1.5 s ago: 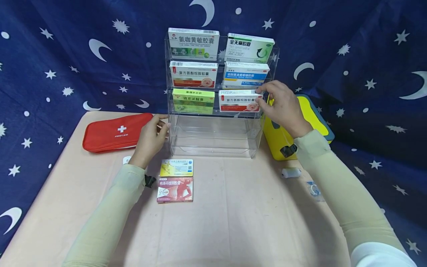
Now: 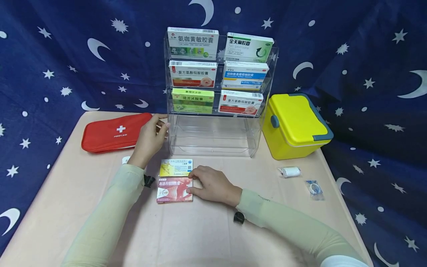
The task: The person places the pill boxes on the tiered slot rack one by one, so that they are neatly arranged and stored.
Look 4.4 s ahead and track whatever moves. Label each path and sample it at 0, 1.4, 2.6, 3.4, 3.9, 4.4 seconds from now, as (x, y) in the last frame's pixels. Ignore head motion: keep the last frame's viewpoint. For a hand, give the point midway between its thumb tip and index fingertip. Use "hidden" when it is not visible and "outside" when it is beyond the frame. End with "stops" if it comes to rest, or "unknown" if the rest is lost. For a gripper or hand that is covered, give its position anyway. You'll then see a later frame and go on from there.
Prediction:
red pill box: (175, 189) (179, 188) (187, 145) (191, 123) stops
right hand: (191, 187) (197, 184) (206, 144) (207, 121) (208, 122) (203, 138)

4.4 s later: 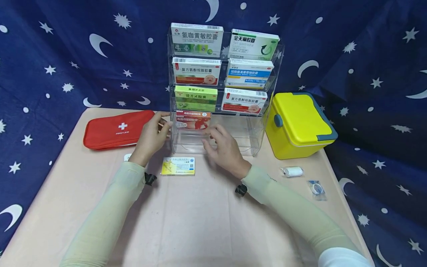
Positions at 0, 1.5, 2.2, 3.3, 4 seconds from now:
yellow and white pill box: (178, 166) (191, 172) (192, 170) (219, 142) (238, 122)
right hand: (206, 137) (206, 170) (207, 167) (238, 140) (255, 118)

